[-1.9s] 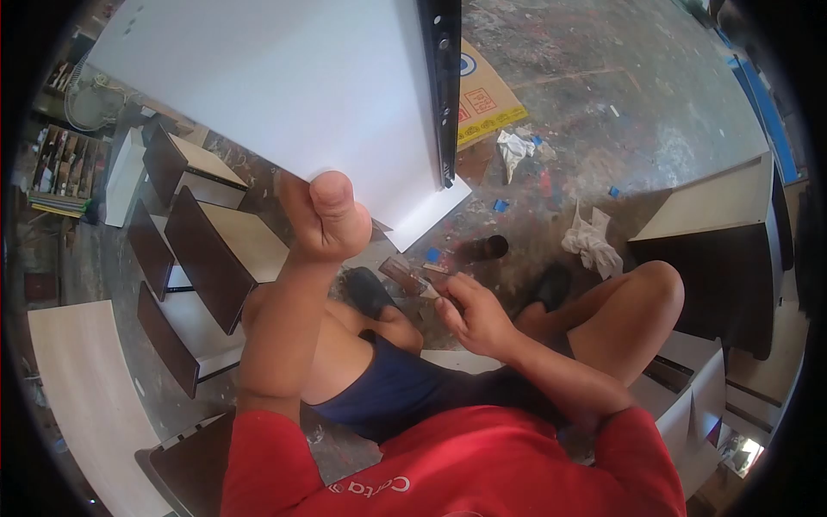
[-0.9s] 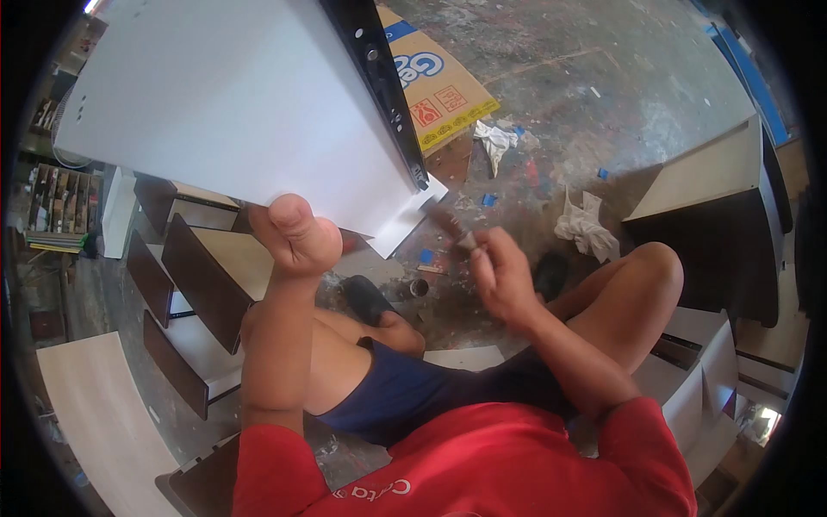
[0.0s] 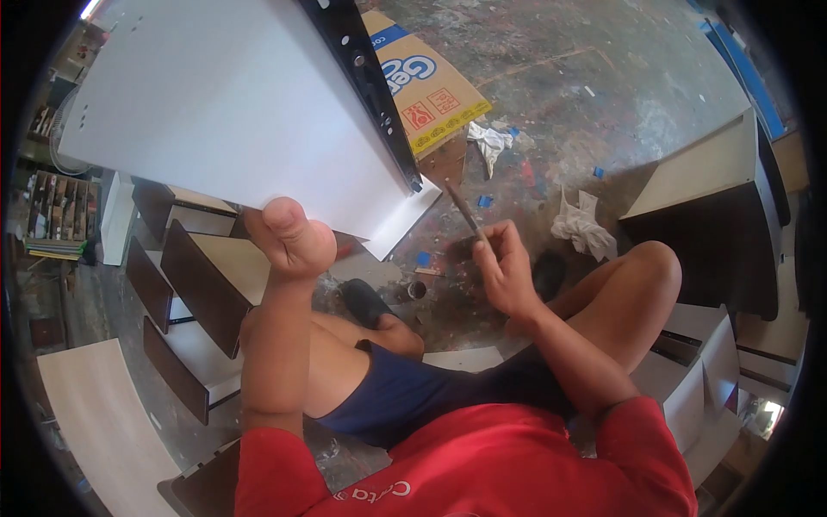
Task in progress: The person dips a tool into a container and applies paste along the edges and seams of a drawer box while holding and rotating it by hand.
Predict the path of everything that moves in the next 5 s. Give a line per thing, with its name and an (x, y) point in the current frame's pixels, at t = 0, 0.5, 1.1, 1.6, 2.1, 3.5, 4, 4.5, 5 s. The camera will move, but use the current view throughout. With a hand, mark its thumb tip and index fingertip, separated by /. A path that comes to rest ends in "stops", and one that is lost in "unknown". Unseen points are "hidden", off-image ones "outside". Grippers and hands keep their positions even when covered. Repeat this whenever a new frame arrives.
small brown-stained brush: (470, 222) (431, 260) (420, 273) (420, 271) (419, 274) (444, 244) (454, 231) (462, 221) (422, 263)
left hand: (278, 215)/(292, 187) (282, 217)/(289, 196) (285, 214)/(288, 175) (288, 220)/(279, 166) (290, 217)/(282, 167) (282, 216)/(287, 176) (276, 214)/(289, 166) (285, 214)/(284, 166) (286, 208)/(284, 151)
right hand: (484, 237)/(480, 240) (448, 276)/(443, 279) (437, 290)/(436, 287) (435, 291)/(437, 286) (431, 294)/(434, 287) (462, 258)/(465, 248) (471, 245)/(472, 235) (475, 239)/(458, 242) (439, 280)/(437, 275)

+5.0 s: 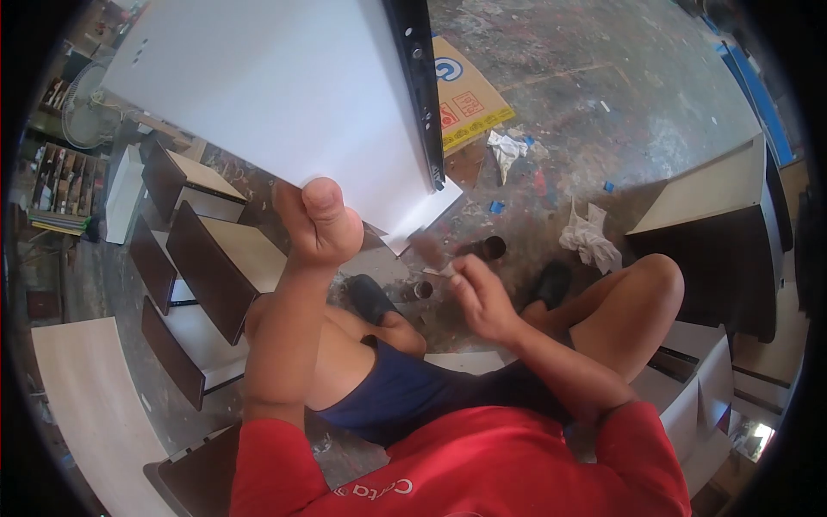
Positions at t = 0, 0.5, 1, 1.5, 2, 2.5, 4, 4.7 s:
white wooden drawer box with black rails: (295, 93) (294, 91) (293, 85) (320, 55) (241, 33) hidden hidden hidden
small brown-stained brush: (438, 261) (418, 279) (455, 244) (495, 201) (506, 204) (503, 214) (451, 193) (417, 226)
left hand: (322, 190)/(320, 135) (318, 195)/(315, 138) (316, 201)/(314, 153) (287, 117)/(276, 84) (98, 185)/(150, 124) unknown
right hand: (454, 279)/(451, 274) (444, 293)/(441, 279) (477, 258)/(477, 247) (507, 225)/(501, 222) (515, 232)/(509, 226) (512, 241)/(508, 238) (462, 221)/(454, 220) (431, 251)/(425, 249)

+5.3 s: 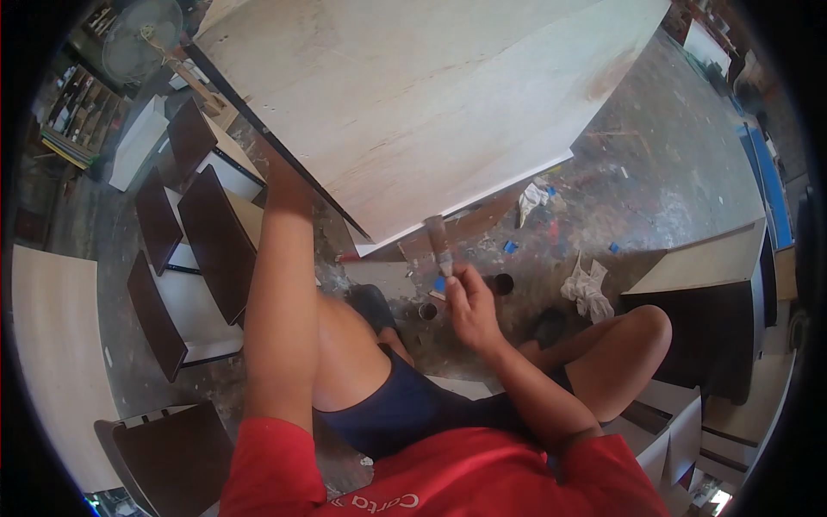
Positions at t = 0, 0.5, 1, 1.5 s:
small brown-stained brush: (442, 251) (408, 277) (388, 283) (376, 290)
left hand: (275, 108)/(295, 90) (278, 88)/(302, 73) (240, 75)/(300, 49) (247, 79)/(299, 57)
right hand: (449, 279)/(444, 280) (418, 298)/(417, 296) (400, 308)/(401, 304) (389, 316)/(392, 311)

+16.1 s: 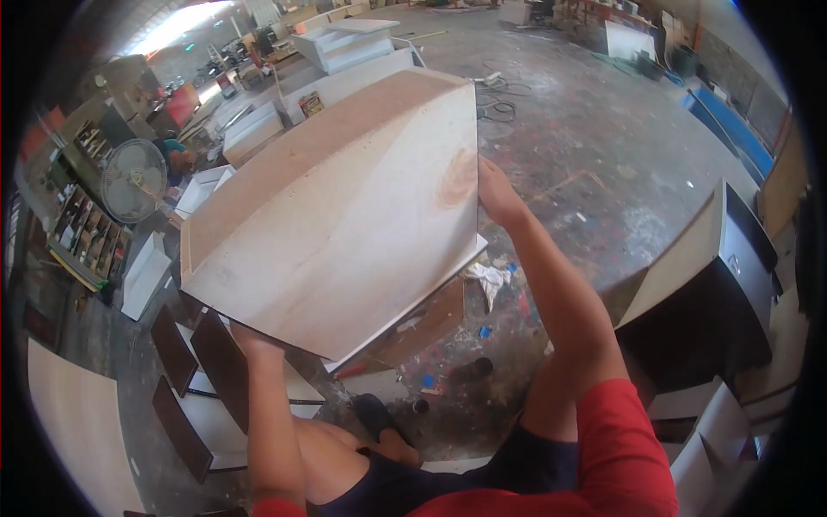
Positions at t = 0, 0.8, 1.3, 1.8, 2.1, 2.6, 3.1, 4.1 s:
white wooden drawer box with black rails: (349, 213) (319, 196) (333, 217) (346, 225) (306, 278) (357, 269) (363, 272) (363, 263)
small brown-stained brush: hidden (482, 153) (451, 232) (435, 246) (457, 347) (454, 338) (439, 350) (455, 340)
left hand: (219, 304)/(236, 281) (190, 206)/(209, 194) (227, 175)/(261, 156) (241, 187)/(269, 171) (233, 386)/(229, 334) outside outside outside
right hand: (468, 153)/(449, 162) (447, 190)/(435, 201) (391, 262)/(419, 266) (424, 281)/(415, 276) (459, 364)/(458, 363) (427, 344)/(432, 346) (404, 361)/(419, 358) (421, 351)/(442, 343)

